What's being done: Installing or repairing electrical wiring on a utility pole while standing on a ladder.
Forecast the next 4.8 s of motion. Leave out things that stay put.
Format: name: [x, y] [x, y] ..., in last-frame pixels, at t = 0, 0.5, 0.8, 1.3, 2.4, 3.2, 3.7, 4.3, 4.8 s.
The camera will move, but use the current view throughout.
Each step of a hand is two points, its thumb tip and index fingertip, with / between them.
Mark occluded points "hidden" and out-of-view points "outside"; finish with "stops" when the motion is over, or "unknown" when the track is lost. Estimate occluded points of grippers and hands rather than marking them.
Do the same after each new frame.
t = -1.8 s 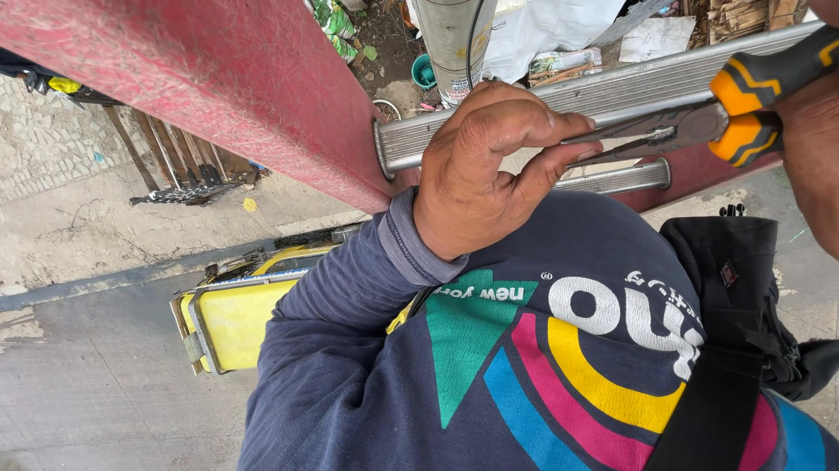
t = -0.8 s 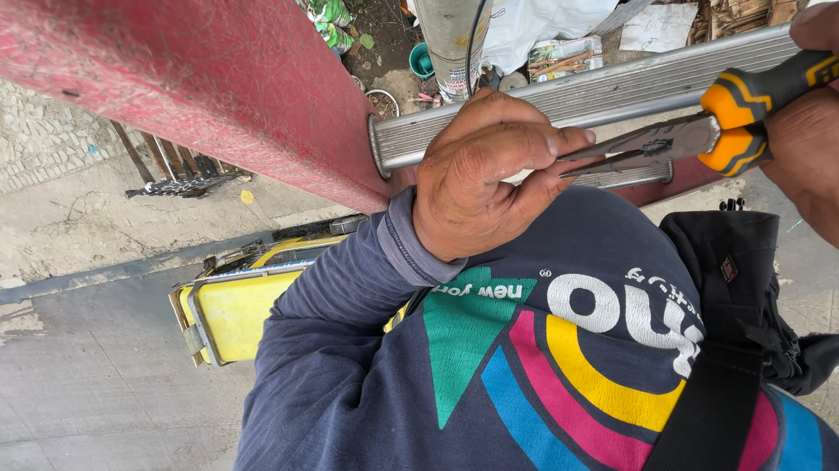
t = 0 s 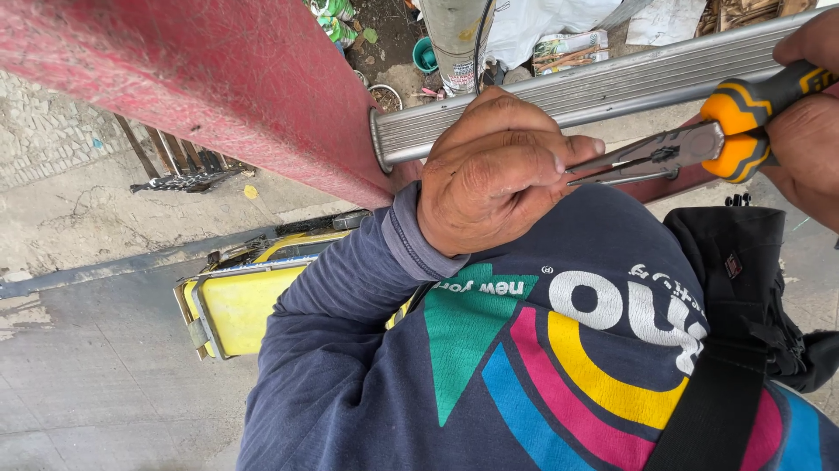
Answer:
orange and black long-nose pliers: [721, 137] [716, 115] [782, 49] [664, 122] [645, 127] [576, 141] [541, 143] [587, 157] [661, 129]
thin black cable: [476, 76] [471, 71] [567, 77] [529, 85] [505, 53] [478, 59] [505, 88] [496, 104] [534, 61]
left hand: [589, 173]/[554, 169] [587, 169]/[558, 150] [555, 111]/[569, 43] [517, 127]/[530, 79] [550, 143]/[546, 121] [525, 151]/[510, 144] [509, 155]/[494, 144] [454, 161]/[442, 151] [538, 134]/[530, 118]
right hand: [740, 119]/[756, 95] [751, 130]/[749, 96] [709, 134]/[738, 112] [638, 164]/[656, 121] [627, 151]/[665, 122] [583, 158]/[688, 60] [582, 161]/[604, 107] [594, 214]/[628, 163] [679, 176]/[711, 149]

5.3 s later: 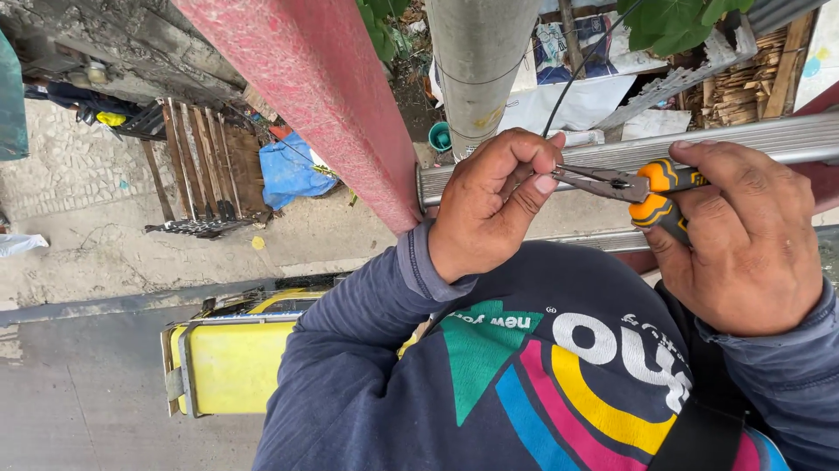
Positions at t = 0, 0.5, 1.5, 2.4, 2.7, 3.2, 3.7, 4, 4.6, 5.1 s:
orange and black long-nose pliers: [648, 190] [655, 202] [686, 225] [653, 229] [651, 221] [627, 228] [640, 221] [665, 220] [674, 209] [718, 56]
thin black cable: [548, 128] [558, 132] [589, 143] [558, 132] [562, 153] [589, 175] [557, 150] [569, 148] [566, 124] [603, 145]
left hand: [551, 176]/[548, 172] [556, 176]/[555, 176] [581, 193]/[573, 195] [578, 197]/[582, 167] [567, 187]/[568, 172] [563, 185]/[555, 169] [521, 160]/[518, 150] [516, 150]/[525, 136] [561, 148]/[570, 133] [590, 167]/[595, 145]
right hand: [658, 221]/[684, 205] [666, 224]/[684, 205] [683, 279]/[693, 228] [641, 275]/[656, 251] [636, 266]/[671, 235] [609, 269]/[633, 239] [620, 263]/[622, 221] [644, 264]/[640, 231] [686, 258]/[685, 235] [647, 158]/[655, 117]

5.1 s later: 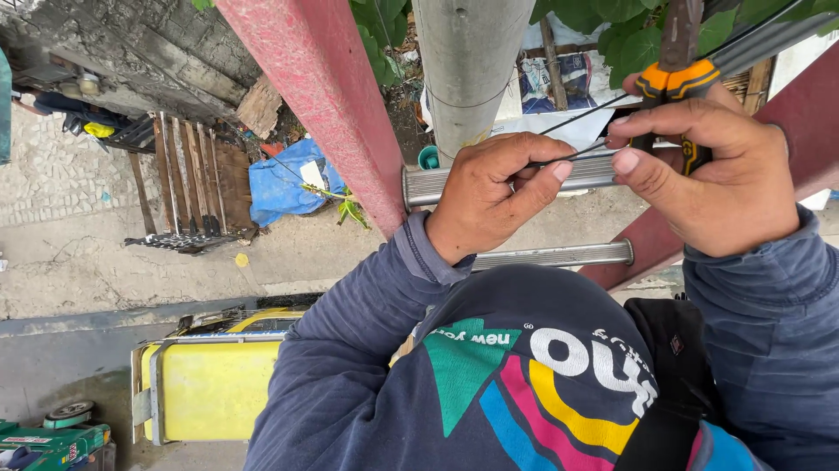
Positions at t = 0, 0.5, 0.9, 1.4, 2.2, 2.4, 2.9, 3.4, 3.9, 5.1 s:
orange and black long-nose pliers: [675, 76] [602, 95] [585, 103] [622, 85] [653, 76] [661, 74] [676, 74] [648, 86] [642, 88] [649, 81]
thin black cable: [577, 153] [572, 152] [577, 167] [573, 137] [561, 149] [554, 140] [555, 165] [573, 146] [575, 148] [579, 155]
left hand: [565, 173]/[570, 152] [559, 169]/[562, 159] [566, 179]/[560, 175] [558, 152]/[564, 134] [530, 140]/[534, 139] [516, 142]/[522, 138] [505, 141]/[515, 132] [566, 167]/[565, 107] [564, 161]/[567, 150] [571, 164]/[576, 156]
right hand: [616, 165]/[623, 129] [595, 165]/[586, 161] [592, 153]/[578, 154] [585, 153]/[583, 137] [595, 139]/[603, 129] [614, 131]/[616, 123] [628, 132]/[631, 130] [588, 149]/[594, 145] [581, 152]/[589, 149] [605, 158]/[609, 112]

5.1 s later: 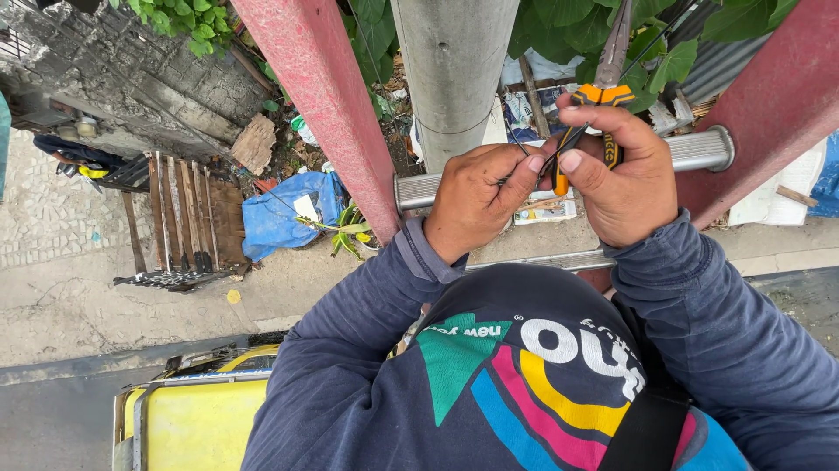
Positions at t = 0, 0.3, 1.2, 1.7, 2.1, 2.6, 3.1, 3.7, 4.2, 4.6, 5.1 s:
orange and black long-nose pliers: [602, 94] [612, 96] [633, 88] [623, 86] [646, 58] [637, 71] [622, 81] [595, 97] [641, 71] [772, 98] [593, 185]
thin black cable: [548, 157] [546, 156] [535, 144] [526, 162] [553, 162] [524, 115] [542, 116] [533, 125] [549, 128] [530, 118] [553, 143]
left hand: [541, 164]/[546, 159] [531, 152]/[538, 149] [483, 139]/[507, 137] [475, 128]/[503, 137] [553, 188]/[546, 108] [522, 136]/[494, 92] [536, 137]/[538, 126] [528, 136]/[528, 126] [546, 147]/[551, 133] [530, 138]/[530, 123] [544, 160]/[541, 143]
right hand: [570, 159]/[571, 121] [575, 151]/[572, 141] [614, 136]/[609, 133] [609, 124]/[605, 118] [623, 105]/[619, 104] [597, 127]/[601, 117] [576, 142]/[581, 118] [547, 156]/[557, 142] [580, 126]/[588, 114] [740, 143]/[763, 99] [593, 228]/[582, 210]

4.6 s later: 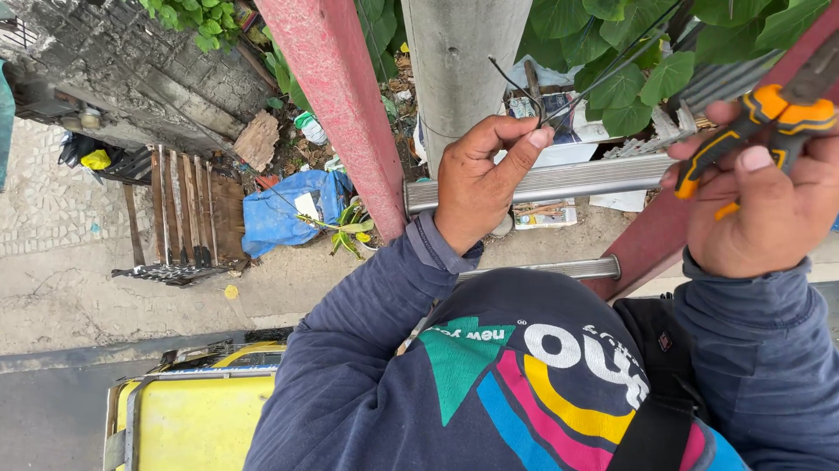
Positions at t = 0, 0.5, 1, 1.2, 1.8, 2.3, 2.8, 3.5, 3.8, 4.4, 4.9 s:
orange and black long-nose pliers: [787, 107] [603, 191] [631, 195] [609, 202] [612, 216] [613, 228] [616, 233] [619, 227] [616, 227] [609, 217] [619, 214]
thin black cable: [541, 122] [565, 148] [558, 138] [576, 166] [586, 194] [585, 207] [583, 208] [583, 202] [586, 204] [587, 196] [593, 193]
left hand: [541, 142]/[541, 127] [554, 164]/[553, 147] [549, 152]/[540, 137] [562, 178]/[563, 163] [569, 203]/[580, 192] [566, 215]/[579, 207] [555, 223]/[580, 211] [559, 218]/[582, 205] [566, 223]/[583, 204] [573, 213]/[581, 191] [577, 206]/[588, 186]
right hand: [753, 152]/[777, 108] [602, 233]/[591, 215] [631, 245]/[612, 218] [615, 249]/[600, 221] [617, 255]/[616, 219] [621, 259]/[612, 217] [624, 265]/[618, 230] [602, 238]/[616, 215] [597, 247]/[616, 236] [593, 242]/[604, 228] [612, 251]/[624, 217]

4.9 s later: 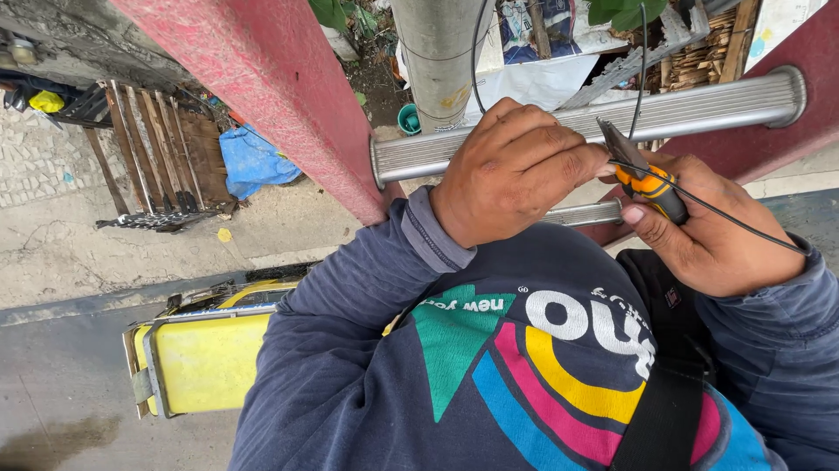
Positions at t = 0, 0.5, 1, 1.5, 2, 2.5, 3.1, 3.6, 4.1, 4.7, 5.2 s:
orange and black long-nose pliers: [638, 174] [634, 170] [693, 153] [678, 169] [718, 132] outside [608, 17] outside outside [624, 25] [671, 83]
thin black cable: [611, 161] [615, 157] [567, 101] [533, 93] [533, 77] [540, 68] [540, 72] [550, 59] [562, 62] [549, 60] [521, 46]
left hand: [589, 177]/[604, 152] [599, 174]/[603, 154] [562, 121]/[555, 103] [528, 110]/[528, 105] [523, 98]/[532, 85] [530, 84]/[541, 77] [521, 80]/[531, 82] [535, 79]/[543, 77] [550, 82]/[552, 62] [543, 83]/[544, 64] [516, 69]/[519, 50]
right hand: [629, 219]/[644, 175] [607, 195]/[620, 172] [679, 196]/[660, 153] [659, 213]/[651, 174] [754, 164]/[701, 148] [625, 19]/outside [547, 105]/[555, 88] [559, 78]/[572, 57] [569, 65]/[583, 49] [556, 97]/[560, 64] [701, 127]/[642, 93]

